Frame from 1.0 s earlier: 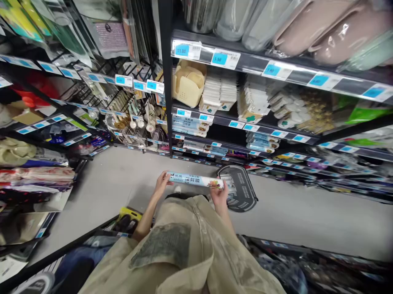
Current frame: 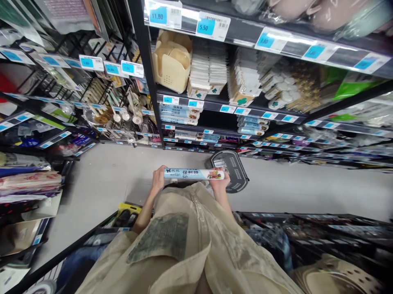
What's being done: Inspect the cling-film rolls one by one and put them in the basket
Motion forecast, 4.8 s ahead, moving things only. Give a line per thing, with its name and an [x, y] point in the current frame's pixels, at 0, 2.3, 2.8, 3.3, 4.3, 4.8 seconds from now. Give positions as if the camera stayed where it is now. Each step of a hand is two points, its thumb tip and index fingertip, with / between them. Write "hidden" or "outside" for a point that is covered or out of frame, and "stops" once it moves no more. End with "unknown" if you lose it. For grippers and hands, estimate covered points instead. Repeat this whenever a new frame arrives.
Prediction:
blue and white cling-film roll: [193, 174] [199, 179] [204, 169] [191, 171] [194, 175] [206, 182]
right hand: [223, 171]/[222, 171] [222, 175]/[224, 176] [226, 171]/[227, 171] [216, 169]/[218, 169] [222, 170]/[221, 174] [240, 175]/[239, 178]

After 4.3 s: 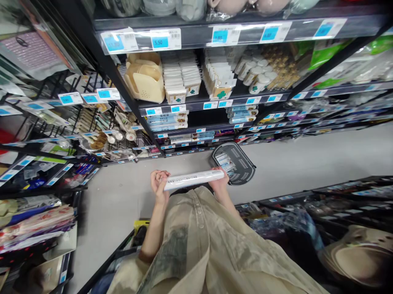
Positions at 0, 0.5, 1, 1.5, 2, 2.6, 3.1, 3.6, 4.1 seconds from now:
blue and white cling-film roll: [193, 179] [206, 183] [206, 178] [204, 174] [208, 176] [211, 175] [226, 172] [247, 159] [223, 113]
left hand: [166, 178]/[159, 173] [181, 180]/[184, 178] [183, 194]/[188, 181] [177, 187]/[183, 180] [182, 190]/[185, 183] [186, 184]/[188, 178] [212, 178]/[215, 169] [234, 157]/[238, 154] [216, 118]/[216, 112]
right hand: [220, 166]/[221, 171] [238, 168]/[238, 171] [227, 162]/[230, 162] [225, 159]/[226, 161] [233, 161]/[235, 159] [236, 163]/[239, 166] [248, 165]/[249, 167] [272, 168]/[269, 168] [262, 181]/[261, 181]

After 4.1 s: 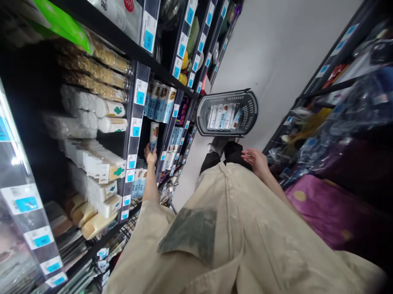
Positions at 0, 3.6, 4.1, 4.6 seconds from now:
blue and white cling-film roll: hidden hidden [196, 191] [186, 242]

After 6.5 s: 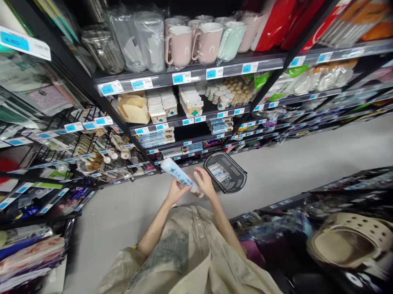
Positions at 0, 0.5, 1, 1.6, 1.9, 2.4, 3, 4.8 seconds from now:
blue and white cling-film roll: [182, 177] [181, 172] [183, 169] [183, 172] [185, 179] [188, 181] [190, 183] [199, 196]
left hand: [191, 187]/[187, 177] [160, 167]/[147, 164] [153, 172]/[152, 165] [153, 172]/[154, 173] [151, 175]/[158, 177] [157, 176]/[164, 179] [157, 180]/[164, 179] unknown
right hand: [195, 173]/[193, 170] [210, 170]/[210, 168] [210, 170]/[212, 163] [212, 171]/[213, 166] unknown

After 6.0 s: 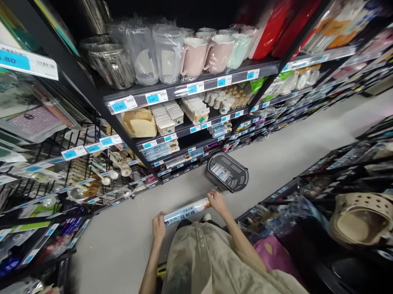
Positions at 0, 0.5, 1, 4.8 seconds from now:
blue and white cling-film roll: [187, 212] [185, 211] [213, 202] hidden
left hand: [162, 215]/[167, 216] [157, 215]/[160, 213] [187, 202]/[190, 203] [225, 169]/[225, 171]
right hand: [208, 195]/[210, 201] [203, 194]/[206, 197] [231, 186]/[232, 187] [255, 176]/[252, 178]

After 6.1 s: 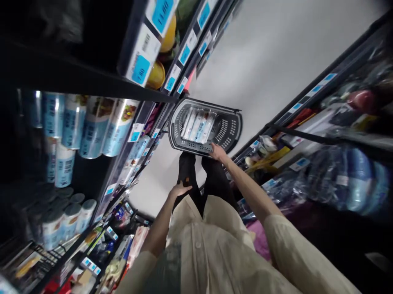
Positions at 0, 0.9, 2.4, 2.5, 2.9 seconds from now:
blue and white cling-film roll: [187, 123] [189, 119] hidden [176, 223] [144, 275]
right hand: [210, 152]/[210, 145] [184, 138]/[182, 139] unknown

